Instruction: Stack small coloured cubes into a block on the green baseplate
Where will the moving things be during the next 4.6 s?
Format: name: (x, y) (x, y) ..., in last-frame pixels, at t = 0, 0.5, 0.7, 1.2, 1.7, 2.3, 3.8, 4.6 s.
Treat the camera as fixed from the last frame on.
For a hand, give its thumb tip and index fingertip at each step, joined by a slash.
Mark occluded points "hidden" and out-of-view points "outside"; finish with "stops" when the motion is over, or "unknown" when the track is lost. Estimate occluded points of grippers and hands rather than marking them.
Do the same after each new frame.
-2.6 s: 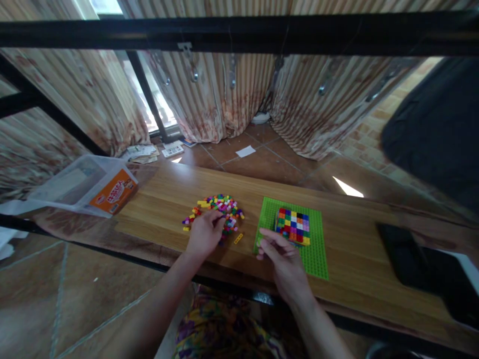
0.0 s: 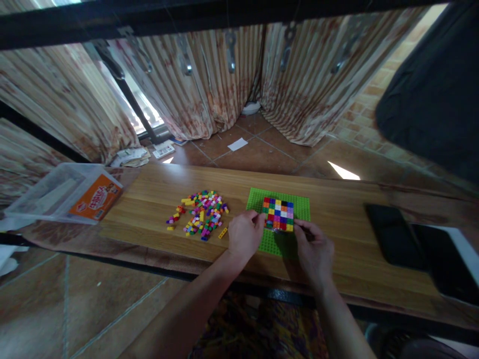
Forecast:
left hand: (263, 215)/(261, 224) (264, 214)/(266, 220) (262, 214)/(265, 219) (203, 232)/(210, 230) (191, 216)/(197, 215) (197, 212)/(200, 213) (197, 248)/(201, 249) (204, 244)/(208, 240)
right hand: (297, 226)/(293, 222) (295, 230)/(290, 222) (294, 230)/(290, 221) (306, 235)/(306, 226) (298, 237)/(298, 229) (296, 236)/(297, 230) (214, 237)/(215, 236) (212, 229)/(210, 226)

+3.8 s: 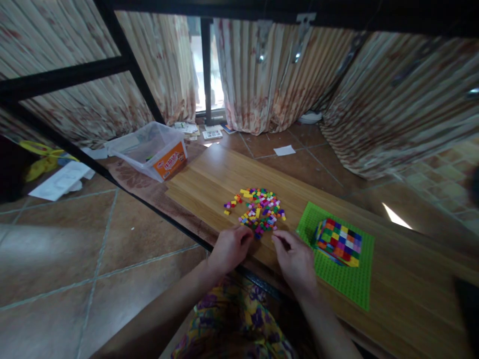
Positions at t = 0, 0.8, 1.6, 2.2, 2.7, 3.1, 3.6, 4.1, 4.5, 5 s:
dark blue cube: hidden hidden (295, 261) (331, 244) (334, 245) (334, 240) (332, 246) stops
left hand: (252, 239)/(254, 242) (256, 238)/(258, 236) (298, 256)/(289, 266) (327, 258)/(328, 245) (328, 260)/(329, 245) (325, 261)/(329, 245) (297, 260)/(301, 250) (256, 245)/(261, 241) stops
right hand: (275, 237)/(271, 236) (270, 228)/(265, 224) (297, 267)/(289, 259) (335, 246)/(334, 245) (342, 245)/(350, 238) (338, 243)/(350, 238) (363, 280)/(366, 272) (292, 258)/(286, 253) (272, 232)/(267, 223) (275, 229)/(270, 224)

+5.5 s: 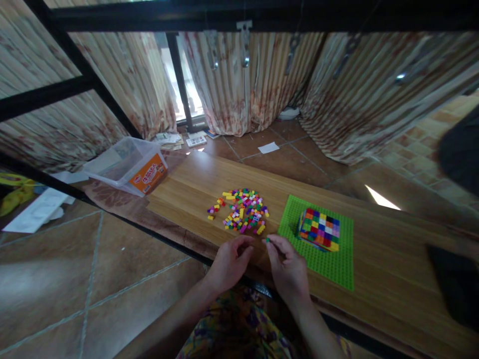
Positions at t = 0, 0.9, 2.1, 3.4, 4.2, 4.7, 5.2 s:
green cube: (267, 240) (309, 233) (304, 235) stops
left hand: (251, 248)/(258, 243) (307, 254)/(310, 237) (224, 232)/(228, 224) (223, 233)/(228, 226) (227, 221)/(228, 221) (225, 231)/(229, 225) (228, 226)/(230, 224)
right hand: (269, 244)/(264, 239) (318, 241)/(316, 237) (264, 216)/(260, 213) (249, 227)/(245, 225) (254, 254)/(245, 249) (251, 237)/(247, 231) (244, 226)/(241, 224)

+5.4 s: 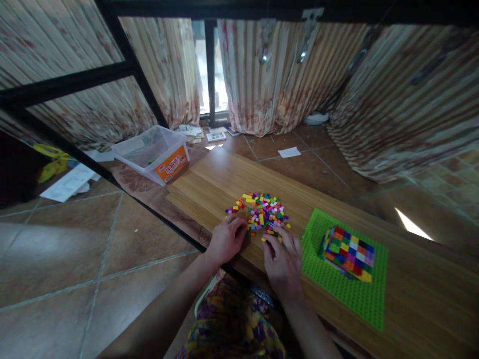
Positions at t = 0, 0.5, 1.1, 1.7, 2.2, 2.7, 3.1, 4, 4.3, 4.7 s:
yellow cube: hidden hidden (259, 228) (266, 242) (264, 238) (298, 260) (333, 282) (333, 259) (340, 256) (338, 257)
yellow cube: hidden hidden hidden hidden hidden (295, 261) (339, 278) (355, 296) (368, 303) (366, 291)
left hand: (245, 230)/(248, 230) (250, 229)/(251, 227) (261, 234)/(263, 230) (273, 240)/(267, 242) (268, 239)/(263, 237) (302, 262)/(296, 260) (343, 282)/(331, 275) (332, 262)/(336, 264) (338, 258)/(338, 262) (331, 258)/(338, 262)
right hand: (268, 242)/(263, 237) (268, 246)/(264, 239) (266, 230)/(263, 226) (268, 243)/(266, 240) (280, 233)/(275, 226) (297, 268)/(292, 259) (342, 285)/(336, 276) (360, 302)/(350, 291) (374, 311)/(368, 300) (371, 299)/(362, 290)

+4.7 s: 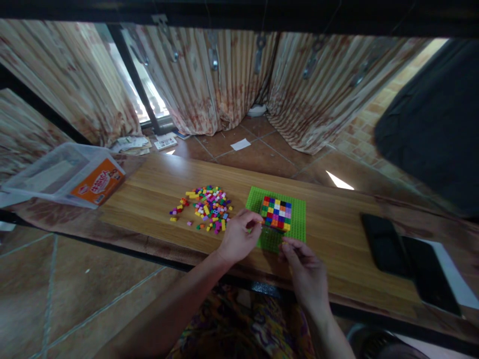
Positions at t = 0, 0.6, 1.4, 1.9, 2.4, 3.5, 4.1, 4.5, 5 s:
yellow cube: (284, 240) (277, 232) (268, 222) (269, 224) hidden hidden hidden hidden hidden
left hand: (259, 225)/(264, 226) (259, 248)/(264, 244) (266, 243)/(270, 224) (264, 245)/(272, 226) (257, 244)/(262, 229) (264, 230)/(268, 232) (267, 223)/(264, 225) stops
right hand: (284, 245)/(283, 241) (276, 240)/(274, 236) (274, 223)/(273, 222) (274, 221)/(278, 217) (281, 229)/(286, 224) (270, 231)/(267, 230) (295, 231)/(292, 229) (274, 217)/(292, 207) (270, 219)/(287, 208)

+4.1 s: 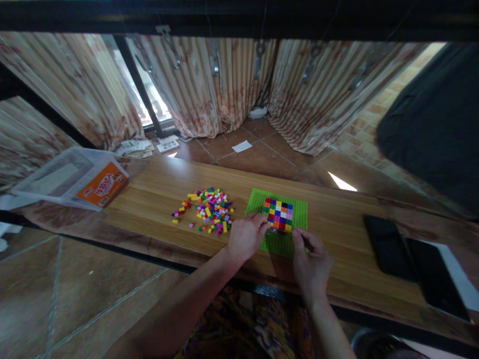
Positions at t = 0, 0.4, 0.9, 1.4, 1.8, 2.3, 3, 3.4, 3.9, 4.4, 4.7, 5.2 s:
light blue cube: hidden hidden hidden hidden hidden hidden hidden hidden (246, 229) (264, 221) (264, 220) (263, 217)
left hand: (268, 225)/(266, 227) (265, 224)/(266, 228) (266, 226)/(267, 228) (217, 226)/(221, 224) (209, 232)/(213, 227) (208, 231)/(211, 226) (209, 230)/(211, 224) (228, 235)/(234, 228) (244, 230)/(248, 232) (261, 221)/(265, 220) stops
right hand: (296, 233)/(293, 231) (275, 219)/(293, 209) (272, 221)/(288, 210) (279, 234)/(280, 227) (227, 220)/(226, 215) (225, 219)/(222, 221) (226, 219)/(220, 215) (228, 228)/(232, 217) (264, 243)/(265, 236) (300, 241)/(298, 238) (289, 227)/(289, 221) (269, 216)/(288, 206)

